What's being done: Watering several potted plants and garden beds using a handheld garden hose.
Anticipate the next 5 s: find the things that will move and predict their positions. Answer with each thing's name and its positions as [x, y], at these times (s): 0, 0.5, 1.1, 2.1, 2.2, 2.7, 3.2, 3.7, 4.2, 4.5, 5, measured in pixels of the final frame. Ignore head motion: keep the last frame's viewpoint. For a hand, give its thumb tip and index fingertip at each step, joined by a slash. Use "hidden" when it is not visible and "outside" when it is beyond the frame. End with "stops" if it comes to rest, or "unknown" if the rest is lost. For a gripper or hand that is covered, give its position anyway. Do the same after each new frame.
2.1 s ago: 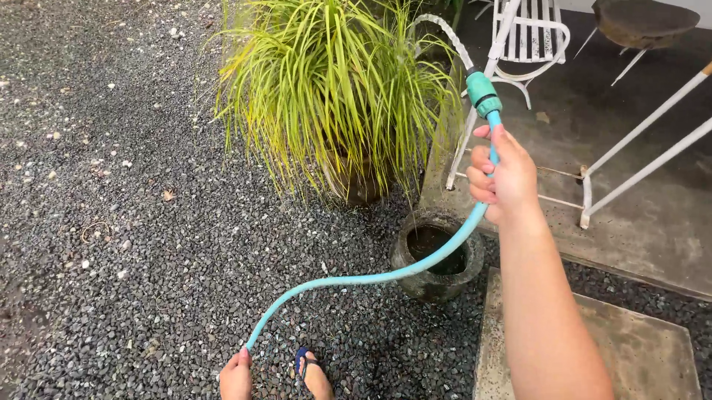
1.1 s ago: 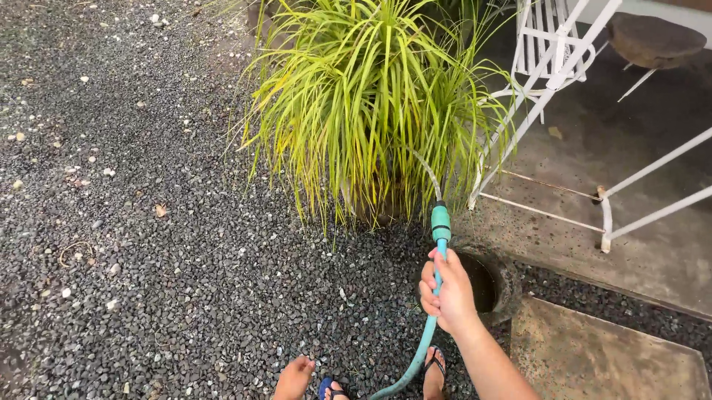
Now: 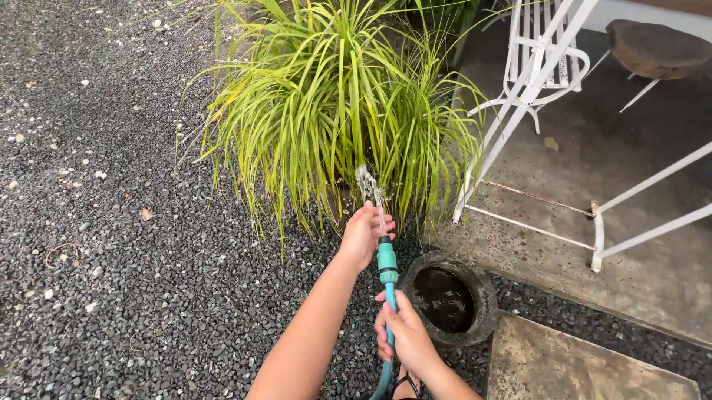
turquoise garden hose with green nozzle: [390, 306] [392, 296] [399, 306] [383, 322] [381, 317] [364, 310] [373, 305] [393, 301] [405, 294] stops
left hand: [373, 205]/[386, 212] [386, 290]/[394, 281] [396, 347]/[402, 336] [385, 368]/[392, 363] [380, 365]/[389, 361] [366, 359]/[376, 352] [367, 356]/[378, 349] [385, 348]/[395, 344] [395, 345]/[404, 339] [401, 343]/[408, 338] [402, 315]/[411, 326]
right hand: [382, 302]/[373, 301] [385, 286]/[376, 275] [391, 262]/[382, 249] [373, 272]/[360, 265] [376, 262]/[358, 265] [358, 245]/[346, 265] [377, 244]/[361, 258] [401, 235]/[384, 246] [409, 231]/[394, 233] [412, 230]/[394, 229] [411, 229]/[393, 227]

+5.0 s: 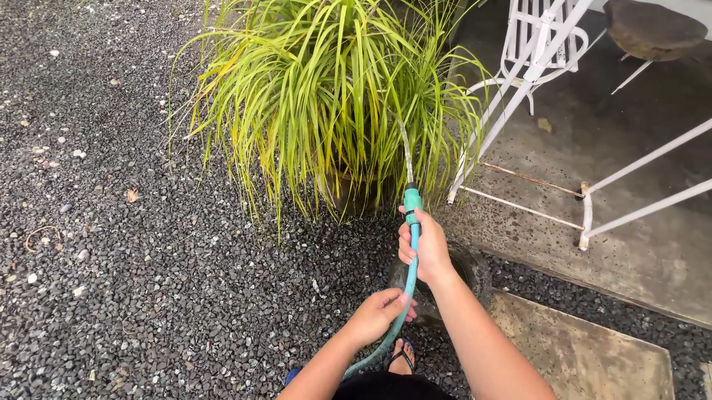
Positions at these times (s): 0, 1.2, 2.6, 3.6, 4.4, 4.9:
turquoise garden hose with green nozzle: [412, 276] [383, 273] [391, 277] [390, 280] stops
left hand: [406, 295]/[415, 306] [382, 270]/[394, 285] [392, 273]/[400, 289] stops
right hand: [416, 210]/[397, 208] [380, 212]/[364, 213] [391, 214]/[375, 213] [389, 216]/[372, 216] [390, 217]/[373, 216] [388, 220]/[372, 222]

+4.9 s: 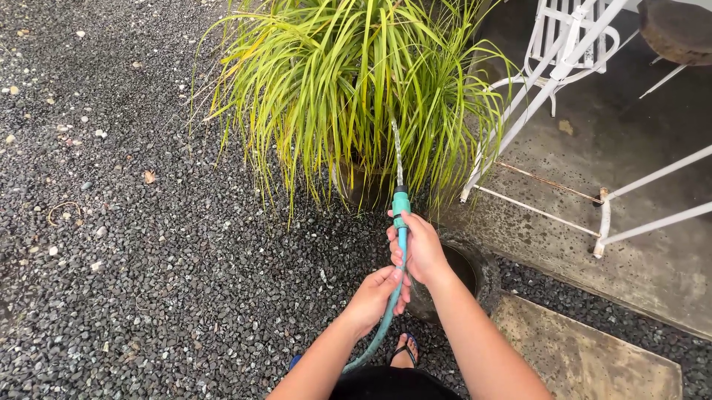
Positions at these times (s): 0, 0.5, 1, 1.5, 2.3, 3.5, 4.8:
turquoise garden hose with green nozzle: [400, 274] [400, 280] [404, 285] [412, 286] [413, 284] [420, 289] [425, 291]
left hand: [401, 270]/[409, 286] [399, 279]/[407, 294] [404, 283]/[410, 299] [411, 285]/[417, 301] [412, 284]/[418, 301] [419, 290]/[425, 306] [425, 293]/[430, 310]
right hand: [403, 213]/[387, 213] [401, 223]/[387, 226] [412, 228]/[402, 232] [423, 230]/[411, 231] [423, 229]/[409, 228] [431, 233]/[415, 230] [435, 234]/[419, 232]

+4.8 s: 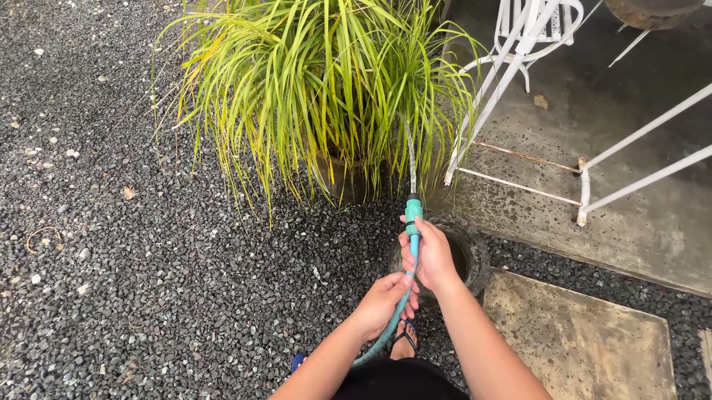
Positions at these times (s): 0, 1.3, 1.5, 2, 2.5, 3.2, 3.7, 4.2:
turquoise garden hose with green nozzle: [411, 276] [399, 266] [395, 265] [378, 266] [378, 270] [354, 283] [259, 290] [226, 265]
left hand: [412, 277]/[417, 293] [400, 269]/[407, 283] [396, 269]/[403, 282] [380, 268]/[389, 281] [379, 271]/[388, 284] [353, 285]/[366, 296] [252, 324]/[268, 336] [224, 342]/[235, 370]
right hand: [415, 218]/[399, 218] [399, 211]/[383, 210] [392, 209]/[376, 209] [370, 210]/[355, 213] [368, 216]/[354, 221] [347, 231]/[338, 236] [274, 212]/[265, 216] [220, 170]/[208, 168]

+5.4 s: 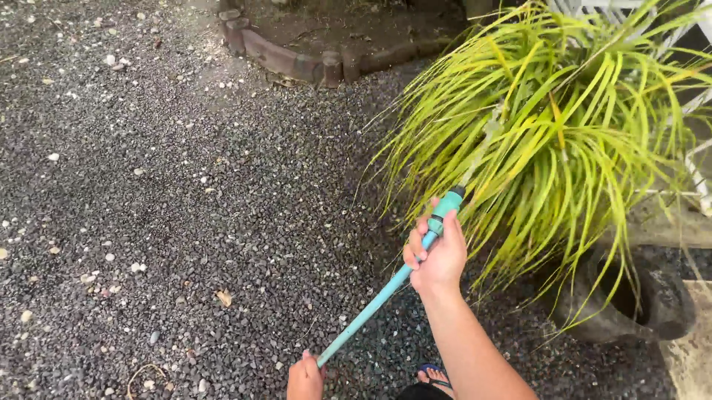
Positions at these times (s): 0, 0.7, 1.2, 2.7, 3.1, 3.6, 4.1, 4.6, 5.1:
turquoise garden hose with green nozzle: [389, 289] [306, 249] [285, 213] [217, 25] outside outside outside outside outside
left hand: [305, 351]/[322, 372] [232, 282]/[228, 277] [224, 219]/[218, 232] [189, 61]/[178, 76] [190, 15]/[184, 28] outside/[224, 6] outside outside outside
right hand: [450, 210]/[430, 201] [368, 189]/[357, 177] [341, 166]/[334, 155] outside outside outside outside outside outside

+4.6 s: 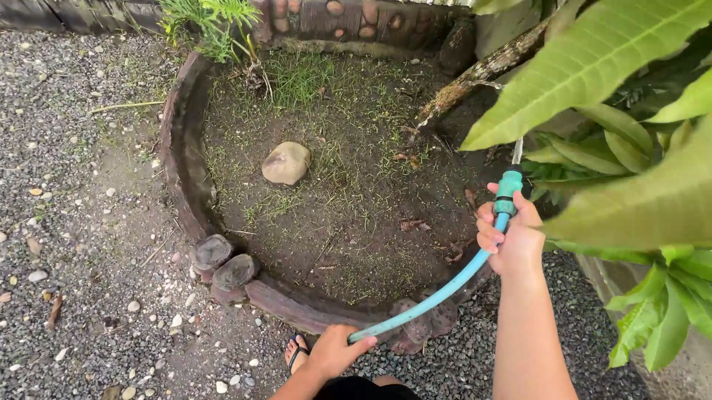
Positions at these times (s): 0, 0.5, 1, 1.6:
turquoise garden hose with green nozzle: [456, 282] [447, 251] [446, 247] [384, 258]
left hand: [377, 340]/[354, 356] [376, 310]/[354, 325] [388, 298]/[379, 313] [325, 300]/[325, 305]
right hand: [514, 197]/[494, 197] [503, 152]/[477, 151] [490, 164]/[481, 151] [421, 210]/[411, 212]

